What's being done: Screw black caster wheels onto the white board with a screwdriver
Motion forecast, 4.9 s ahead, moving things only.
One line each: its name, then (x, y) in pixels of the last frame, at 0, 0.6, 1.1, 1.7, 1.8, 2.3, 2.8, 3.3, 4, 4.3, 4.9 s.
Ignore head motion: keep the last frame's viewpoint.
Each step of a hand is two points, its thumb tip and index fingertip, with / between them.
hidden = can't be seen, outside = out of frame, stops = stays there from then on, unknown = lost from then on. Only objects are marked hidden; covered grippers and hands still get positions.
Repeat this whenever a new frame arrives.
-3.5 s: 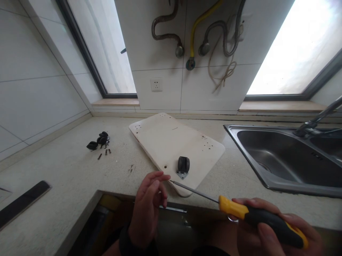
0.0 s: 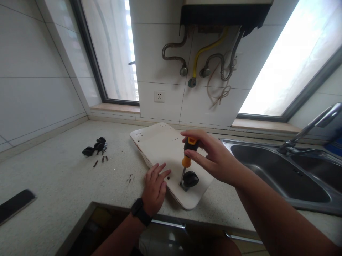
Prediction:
left hand: (163, 182)/(171, 172) (164, 181)/(171, 172) (185, 174)/(183, 171) (188, 178)/(186, 173) (187, 177)/(186, 174) (187, 176)/(189, 170) (185, 174)/(186, 172) (187, 174)/(190, 171) stops
right hand: (187, 153)/(180, 134) (196, 145)/(183, 132) (185, 147)/(191, 136) (181, 150)/(191, 139) (182, 147)/(191, 139) (183, 149)/(190, 137) (192, 149)/(181, 136) (194, 151)/(183, 136) (185, 150)/(183, 137) (189, 144)/(182, 134) (189, 142)/(186, 135)

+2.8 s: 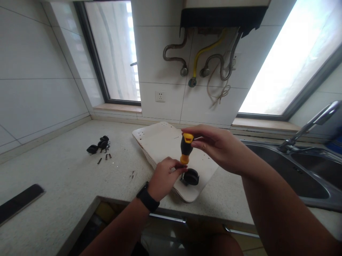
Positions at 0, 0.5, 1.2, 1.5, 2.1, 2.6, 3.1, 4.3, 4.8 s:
right hand: (191, 142)/(181, 131) (193, 144)/(183, 131) (185, 144)/(183, 133) (188, 138)/(182, 130) (189, 136)/(186, 131) (183, 138)/(191, 135) (181, 140)/(193, 138) (184, 141)/(188, 135) (186, 142)/(183, 134)

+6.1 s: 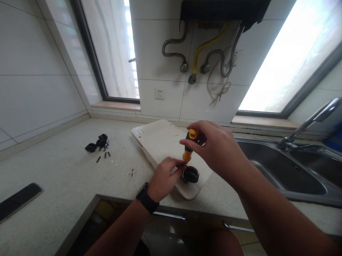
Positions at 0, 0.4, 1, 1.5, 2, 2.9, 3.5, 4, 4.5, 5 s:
yellow and black screwdriver: (188, 154) (185, 152) (186, 154) (190, 155) (217, 143) (210, 187) (227, 181) (235, 184) (225, 168) (195, 173)
left hand: (184, 168)/(187, 164) (183, 167)/(187, 164) (183, 168)/(187, 164) (175, 186)/(177, 178) (189, 211)/(191, 199) (186, 199)/(191, 197) (184, 199)/(191, 197) (184, 199)/(190, 197) (184, 201)/(190, 197) (184, 204)/(191, 193)
right hand: (182, 142)/(187, 132) (189, 138)/(180, 126) (184, 140)/(185, 131) (191, 148)/(190, 131) (227, 126)/(234, 107) (197, 183)/(194, 179) (212, 177)/(211, 172) (218, 163)/(221, 161) (210, 165)/(213, 161) (183, 173)/(183, 166)

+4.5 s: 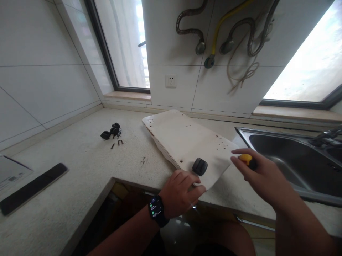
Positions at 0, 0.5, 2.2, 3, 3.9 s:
yellow and black screwdriver: (249, 162) (211, 166) (204, 145) (202, 142) (200, 141)
right hand: (230, 158)/(232, 154) (198, 164)/(197, 157) (204, 129)/(206, 126) (199, 133)/(199, 114) (195, 133)/(203, 117)

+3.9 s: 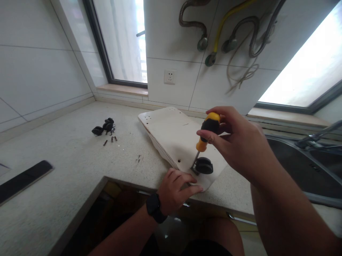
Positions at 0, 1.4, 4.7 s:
yellow and black screwdriver: (203, 142) (245, 172) hidden
white board: (185, 142) (185, 144) (199, 156)
left hand: (195, 188)/(203, 187) (170, 185)/(173, 176) (144, 142)/(150, 141)
right hand: (198, 133)/(206, 116) (227, 151)/(226, 151) unknown

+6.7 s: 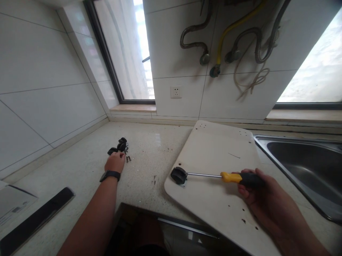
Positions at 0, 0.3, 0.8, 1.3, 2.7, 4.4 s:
yellow and black screwdriver: (231, 177) (234, 176) (239, 178) (242, 178) (245, 184) (202, 145)
small dark screw: hidden (131, 146) (188, 172) (188, 173) (187, 173) (183, 172)
left hand: (125, 154)/(125, 155) (131, 146)/(131, 146) (186, 170)/(185, 171) (186, 173)/(187, 173) (184, 173)/(186, 173) unknown
right hand: (251, 171)/(251, 172) (256, 170)/(253, 171) (263, 169)/(257, 172) (268, 170)/(259, 173) (283, 185)/(268, 181) (210, 127)/(210, 123)

